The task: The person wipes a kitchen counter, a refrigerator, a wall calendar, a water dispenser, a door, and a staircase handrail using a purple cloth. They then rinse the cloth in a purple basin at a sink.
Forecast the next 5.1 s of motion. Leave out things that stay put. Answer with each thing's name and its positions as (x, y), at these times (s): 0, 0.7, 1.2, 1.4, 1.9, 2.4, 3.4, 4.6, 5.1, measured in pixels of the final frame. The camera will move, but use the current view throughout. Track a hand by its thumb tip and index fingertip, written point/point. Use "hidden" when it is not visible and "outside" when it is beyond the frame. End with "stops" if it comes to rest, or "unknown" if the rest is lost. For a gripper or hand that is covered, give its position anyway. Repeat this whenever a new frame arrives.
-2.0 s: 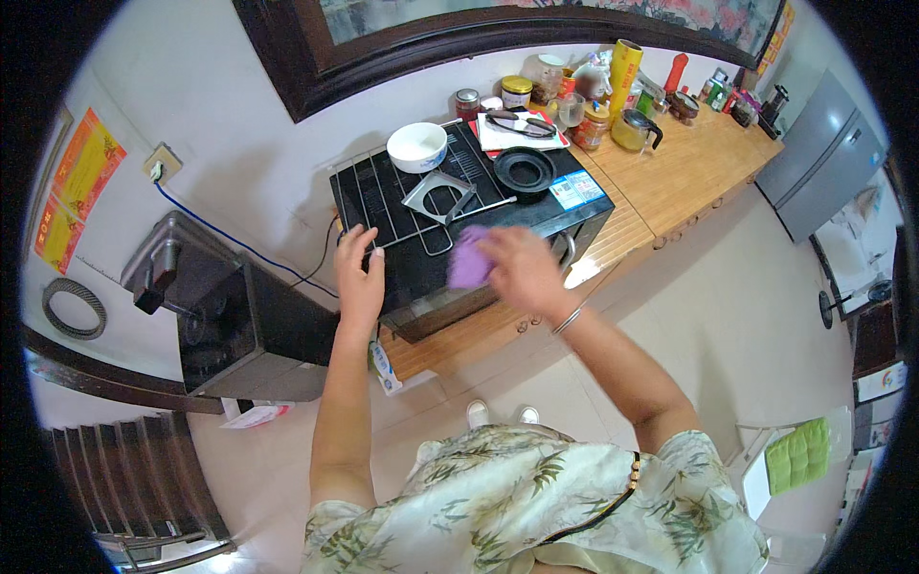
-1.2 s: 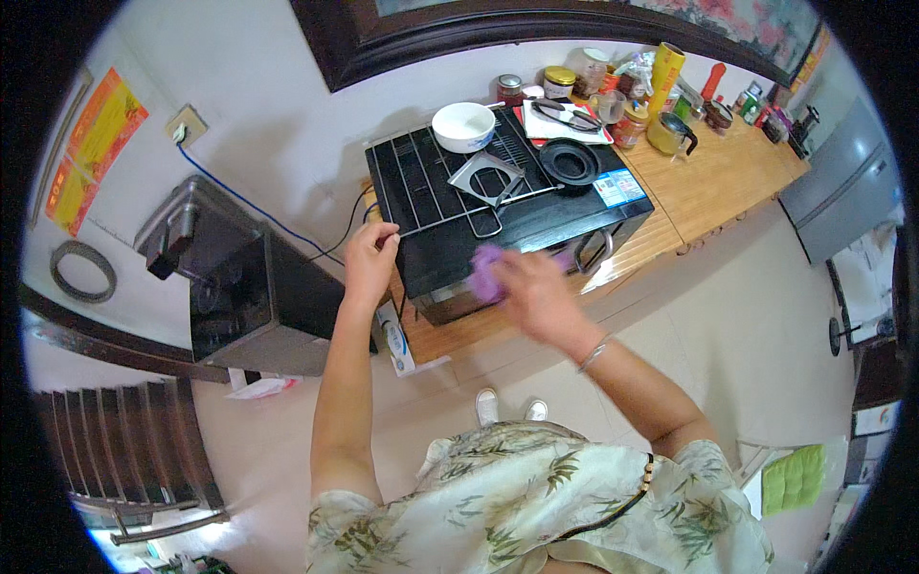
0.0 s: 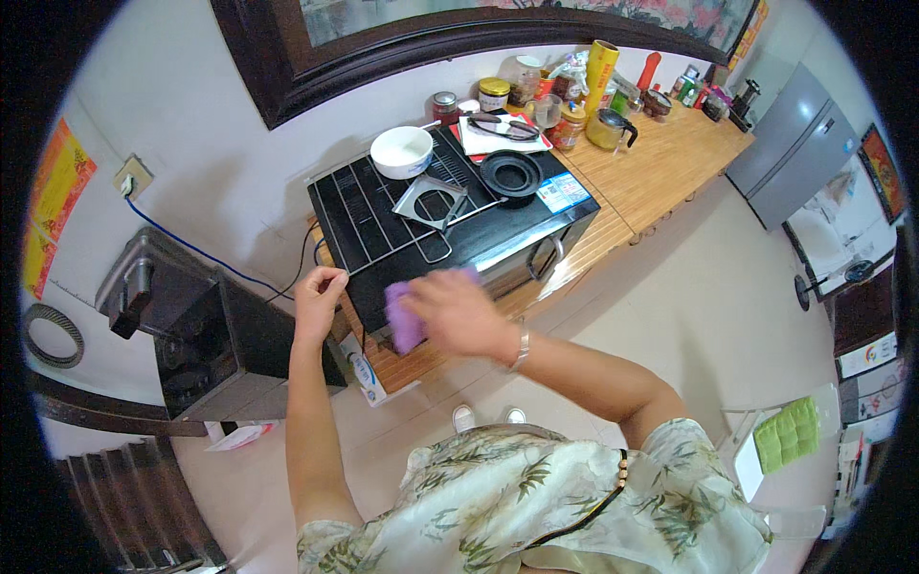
purple cloth: (406, 314) (559, 227) (572, 219) (572, 210) (562, 210) (566, 224) (634, 233) (562, 236) (609, 182)
left hand: (344, 276)/(345, 277) (346, 280)/(346, 283) (340, 283)/(340, 285) (345, 281)/(344, 283) (407, 271)/(401, 256) (515, 243)/(512, 229) (622, 256)/(602, 232) (574, 243)/(558, 227) (625, 192)/(614, 177)
right hand: (431, 321)/(412, 302) (574, 224)/(565, 207) (587, 220)/(576, 204) (584, 203)/(571, 189) (571, 209)/(558, 198) (578, 225)/(559, 212) (649, 213)/(629, 204) (701, 219)/(689, 220) (706, 199)/(697, 200)

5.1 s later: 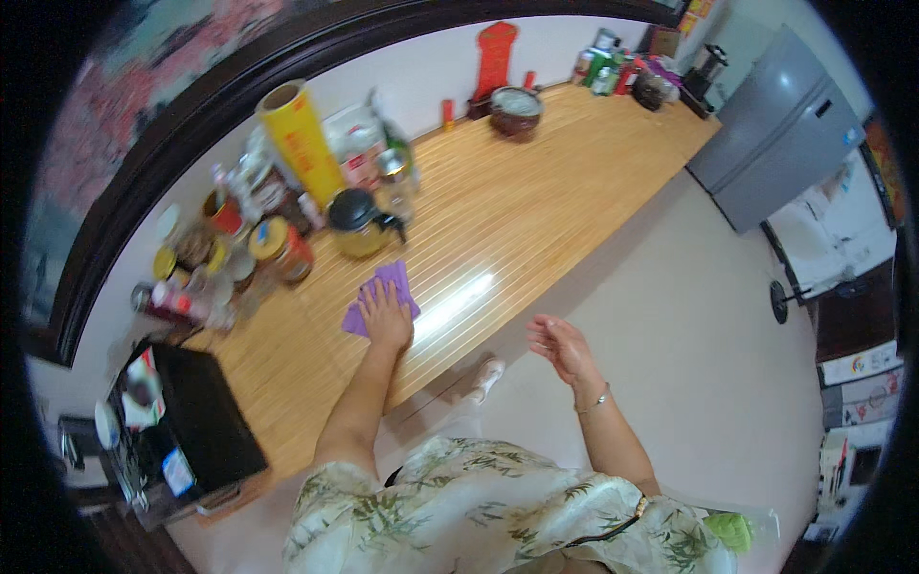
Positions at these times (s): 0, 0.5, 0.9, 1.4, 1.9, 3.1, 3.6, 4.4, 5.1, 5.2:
purple cloth: (382, 298) (489, 221) (539, 217) (600, 227) (634, 168) (664, 152) (670, 129) (704, 134) (723, 120) (737, 111)
left hand: (410, 308)/(396, 284) (509, 231)/(498, 211) (557, 228)/(545, 208) (612, 244)/(605, 222) (640, 178)/(637, 164) (676, 175)/(663, 155) (683, 149)/(667, 129) (709, 150)/(706, 138) (721, 117)/(721, 116) (732, 107)/(734, 105)
right hand: (550, 320)/(537, 318) (632, 258)/(619, 259) (682, 257)/(673, 253) (623, 224)/(615, 212) (651, 175)/(648, 165) (673, 167)/(667, 153) (675, 138)/(670, 129) (711, 142)/(706, 134) (725, 124)/(723, 122) (740, 114)/(738, 111)

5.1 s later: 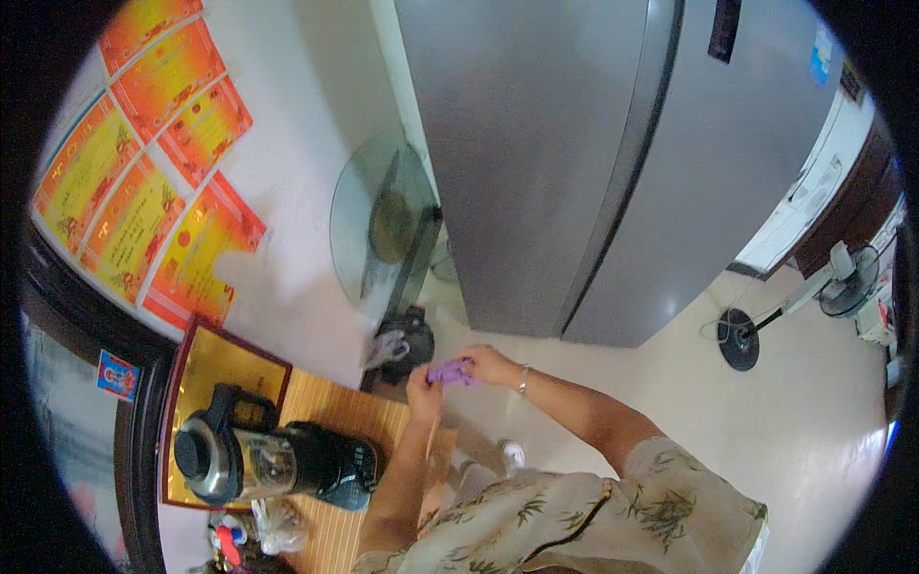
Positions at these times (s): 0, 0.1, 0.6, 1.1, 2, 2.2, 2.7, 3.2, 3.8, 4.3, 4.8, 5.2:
purple cloth: (451, 373) (468, 312) (458, 38) (457, 53) (458, 8) (491, 49) (566, 106) outside outside (470, 129) outside (629, 49)
left hand: (438, 379)/(438, 371) (450, 318)/(449, 306) (429, 40)/(431, 17) (442, 80)/(443, 55) (470, 49)/(441, 19) (499, 82)/(478, 49) (579, 151)/(566, 116) outside outside (497, 172)/(466, 144) (591, 26)/outside (632, 100)/(616, 62)
right hand: (463, 371)/(456, 365) (483, 312)/(476, 300) (488, 26)/(467, 7) (484, 70)/(463, 53) (489, 29)/(474, 8) (533, 67)/(514, 49) (596, 134)/(585, 115) outside outside (502, 144)/(485, 127) (631, 30)/(624, 11) (662, 74)/(656, 59)

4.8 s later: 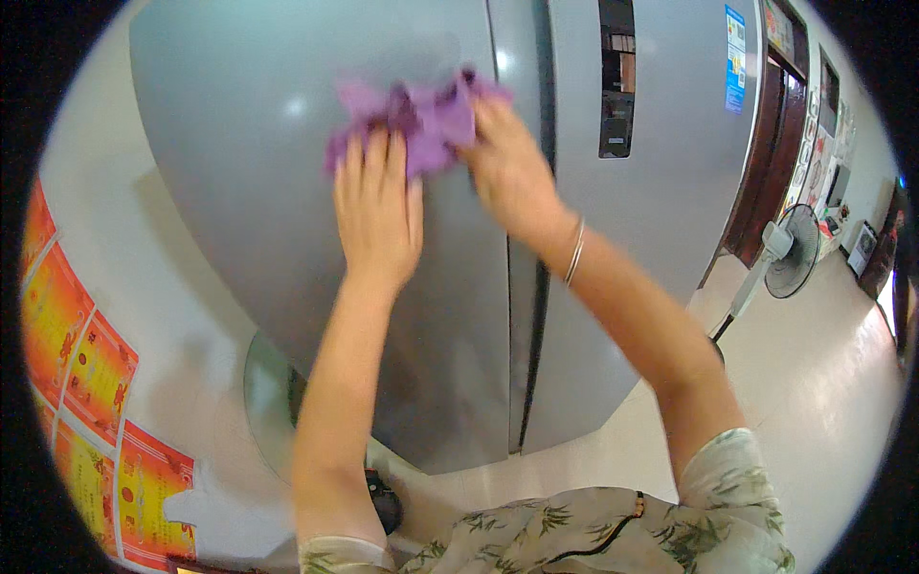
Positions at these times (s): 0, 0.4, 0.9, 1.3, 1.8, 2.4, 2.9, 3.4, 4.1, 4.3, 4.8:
purple cloth: (416, 123) (475, 192) (537, 257) (579, 135) (611, 188) (687, 33) (671, 216) (703, 143) (701, 176) (691, 229) (733, 83)
left hand: (415, 181)/(398, 133) (497, 255)/(463, 215) (554, 301)/(526, 266) (586, 194)/(568, 142) (618, 262)/(602, 202) (689, 77)/(679, 25) (678, 257)/(664, 222) (694, 184)/(691, 152) (706, 210)/(699, 186) (702, 250)/(696, 230) (737, 110)/(736, 77)
right hand: (472, 160)/(456, 133) (528, 215)/(515, 199) (574, 283)/(560, 260) (615, 168)/(608, 148) (642, 225)/(632, 199) (709, 70)/(703, 50) (697, 235)/(691, 222) (721, 168)/(719, 157) (705, 200)/(702, 178) (692, 239)/(688, 218) (720, 92)/(721, 81)

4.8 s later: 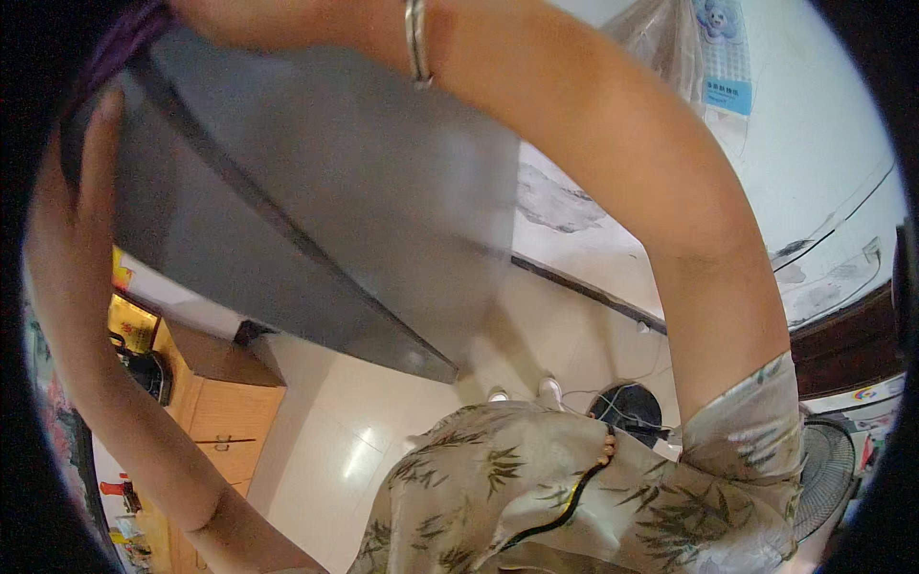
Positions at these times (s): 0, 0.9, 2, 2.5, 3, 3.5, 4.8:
purple cloth: (122, 46) (379, 130) outside (508, 50) outside hidden hidden
left hand: (119, 126)/(91, 83) (422, 209)/(377, 152) (485, 9)/outside (511, 65)/(506, 52) outside unknown
right hand: (201, 9)/(174, 1) (429, 151)/(399, 126) (488, 8)/outside (534, 66)/(527, 62) outside unknown

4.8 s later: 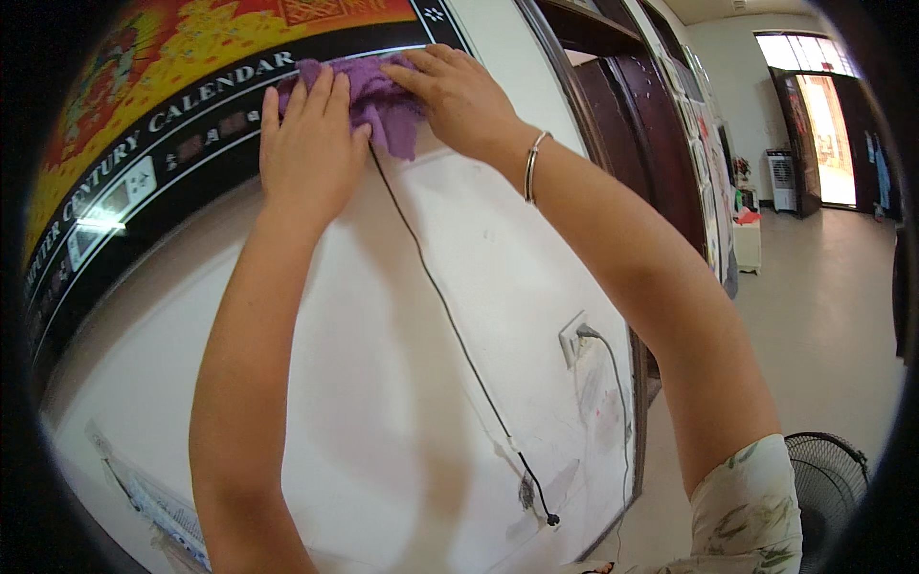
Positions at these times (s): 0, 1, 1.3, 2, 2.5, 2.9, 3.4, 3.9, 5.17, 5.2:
purple cloth: (365, 100) (559, 401) (560, 394) (335, 514) hidden hidden hidden hidden hidden hidden
left hand: (354, 127)/(340, 75) (557, 374)/(557, 369) (554, 370)/(553, 363) (270, 541)/(248, 515) unknown
right hand: (426, 91)/(391, 66) (563, 368)/(557, 359) (565, 370)/(559, 358) (356, 461)/(338, 427) unknown

